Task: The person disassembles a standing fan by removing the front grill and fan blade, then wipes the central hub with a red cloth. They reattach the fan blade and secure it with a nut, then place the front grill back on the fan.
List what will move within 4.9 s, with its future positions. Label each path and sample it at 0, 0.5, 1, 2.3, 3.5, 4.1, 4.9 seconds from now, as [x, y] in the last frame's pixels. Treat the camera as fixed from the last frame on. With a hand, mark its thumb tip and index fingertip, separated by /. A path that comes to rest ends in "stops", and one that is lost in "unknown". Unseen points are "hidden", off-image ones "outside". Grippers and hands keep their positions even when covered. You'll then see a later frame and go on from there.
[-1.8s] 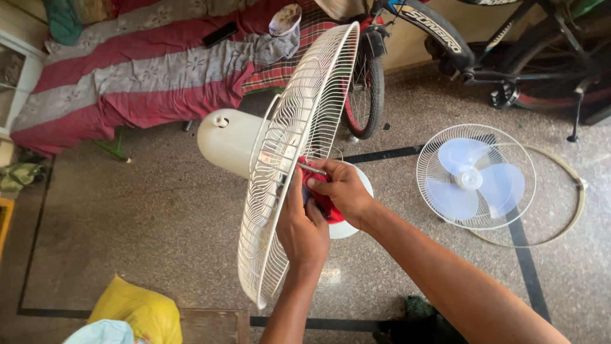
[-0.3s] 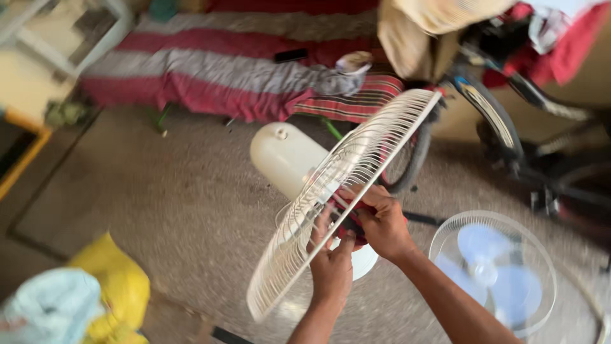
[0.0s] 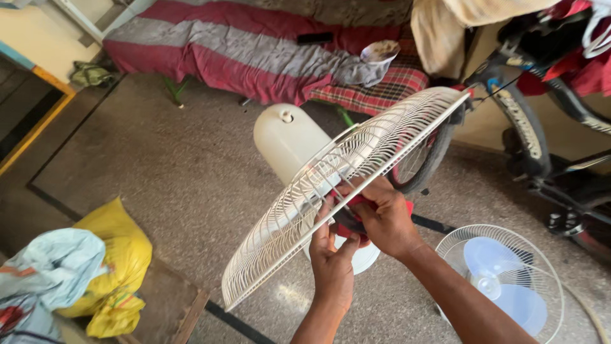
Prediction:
red cloth: [357, 216] [365, 229] [351, 198] [353, 220] [355, 214] [357, 222] [356, 224]
left hand: [357, 236]/[333, 197] [348, 227]/[334, 205] [336, 209]/[327, 192] [331, 195]/[332, 189] [329, 198]/[330, 190] [326, 206]/[320, 201] [325, 203]/[324, 197]
right hand: [354, 204]/[342, 189] [362, 205]/[343, 194] [348, 214]/[333, 195] [345, 203]/[339, 190] [345, 191]/[347, 185] [339, 201]/[342, 191] [341, 199]/[344, 189]

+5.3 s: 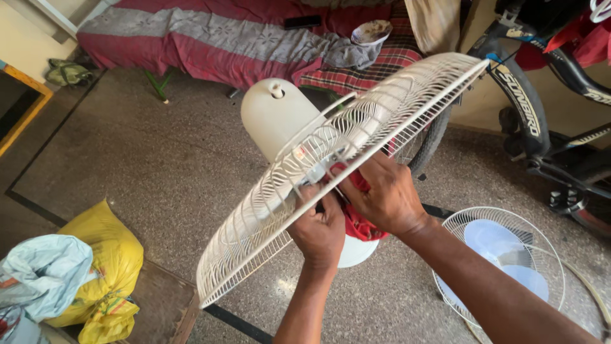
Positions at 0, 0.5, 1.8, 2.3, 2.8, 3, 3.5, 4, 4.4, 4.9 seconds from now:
red cloth: [357, 208] [364, 217] [337, 209] [346, 209] [369, 247] [383, 231] [379, 230] [420, 294] [426, 280] [385, 213]
left hand: [325, 183]/[325, 184] [323, 185]/[321, 184] [345, 207]/[334, 187] [361, 216]/[336, 175] [357, 235]/[341, 207] [353, 246]/[346, 220] [326, 265]/[319, 244] [397, 312]/[415, 312] [390, 304]/[397, 295] [367, 286]/[372, 273]
right hand: [341, 175]/[345, 161] [363, 177]/[370, 178] [350, 188]/[347, 192] [346, 196]/[337, 187] [378, 213]/[373, 210] [412, 216]/[412, 212] [335, 231]/[333, 216] [424, 322]/[423, 302] [433, 276]/[445, 250] [394, 210]/[387, 183]

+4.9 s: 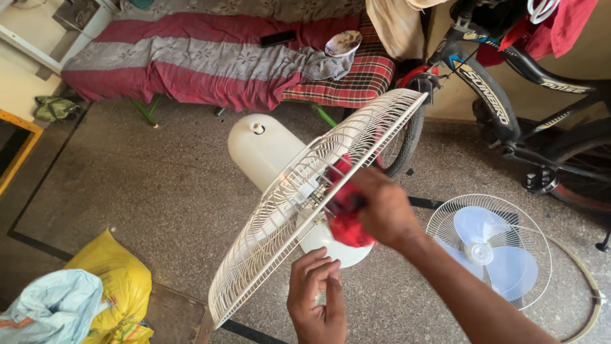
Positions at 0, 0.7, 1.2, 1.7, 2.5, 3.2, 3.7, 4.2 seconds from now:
red cloth: [347, 208] [405, 221] [458, 217] [483, 234] [380, 207] [386, 227] [435, 252] [449, 259]
left hand: [335, 272]/[338, 260] [348, 249]/[351, 238] [406, 236]/[411, 227] [391, 236]/[396, 227] [354, 222]/[330, 216] [352, 217]/[345, 203] [361, 223]/[347, 207] [416, 251]/[411, 230]
right hand: [355, 205]/[346, 183] [423, 218]/[413, 194] [475, 217]/[467, 197] [492, 232]/[495, 215] [389, 213]/[390, 200] [396, 213]/[388, 205] [442, 249]/[433, 240] [454, 258]/[450, 248]

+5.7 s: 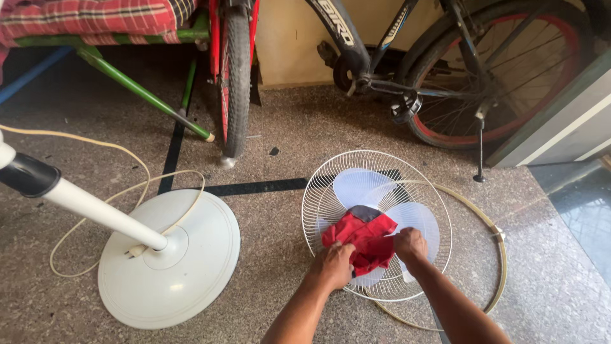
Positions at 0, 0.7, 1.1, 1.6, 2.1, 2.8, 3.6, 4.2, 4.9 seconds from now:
red cloth: [361, 239] [354, 232] [351, 247] [358, 256] outside stops
translucent pale blue fan blade: [382, 218] [377, 216] [372, 217] [384, 152] [343, 116] [197, 71] outside outside outside
left hand: [353, 268]/[350, 252] [336, 267]/[340, 260] [331, 260]/[329, 263] [330, 236]/[328, 213] [296, 139]/[243, 129] unknown
right hand: [400, 235]/[397, 236] [382, 237]/[374, 237] [376, 228]/[372, 232] [393, 170]/[395, 159] [364, 136]/[346, 124] outside unknown

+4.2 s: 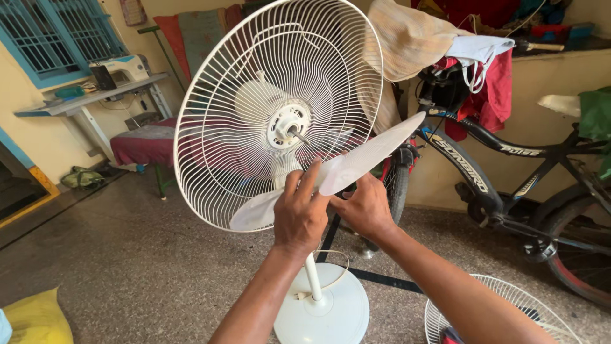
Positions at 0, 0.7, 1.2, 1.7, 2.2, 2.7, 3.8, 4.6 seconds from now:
translucent pale blue fan blade: [332, 178] [329, 183] [308, 157] [301, 151] [307, 148] [306, 142] [314, 139] [327, 135]
left hand: [323, 190]/[326, 179] [325, 223]/[315, 228] [299, 203]/[298, 198] [295, 195]/[294, 189] [295, 194]/[294, 185] [291, 193]/[293, 184] [301, 177]/[297, 156] [315, 158]/[308, 149]
right hand: [327, 196]/[342, 167] [323, 197]/[330, 179] [299, 179]/[325, 135] [293, 169]/[315, 124] [302, 170]/[316, 119] [303, 168]/[314, 115] [303, 167]/[332, 116] [319, 164]/[348, 118]

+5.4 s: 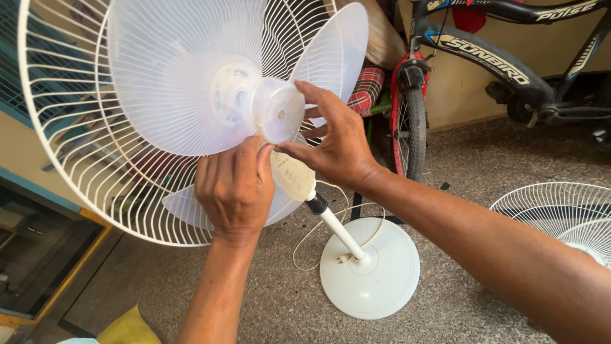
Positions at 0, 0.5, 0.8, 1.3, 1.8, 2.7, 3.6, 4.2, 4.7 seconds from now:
translucent pale blue fan blade: [277, 112] [279, 109] [279, 109] [275, 110] [271, 114] [254, 116] [254, 116] [249, 122] [247, 122]
left hand: [272, 144]/[256, 138] [270, 141]/[257, 135] [267, 141]/[255, 133] [248, 131]/[249, 130] [255, 161]/[253, 146] [271, 178]/[259, 149] [253, 160]/[242, 128] [243, 151]/[219, 111] [250, 177]/[223, 152]
right hand: [279, 149]/[295, 79] [280, 153]/[297, 76] [279, 149]/[296, 78] [273, 152]/[293, 82] [268, 145]/[282, 96] [257, 133]/[265, 97] [257, 127]/[259, 119] [252, 144]/[261, 84] [240, 153]/[252, 82]

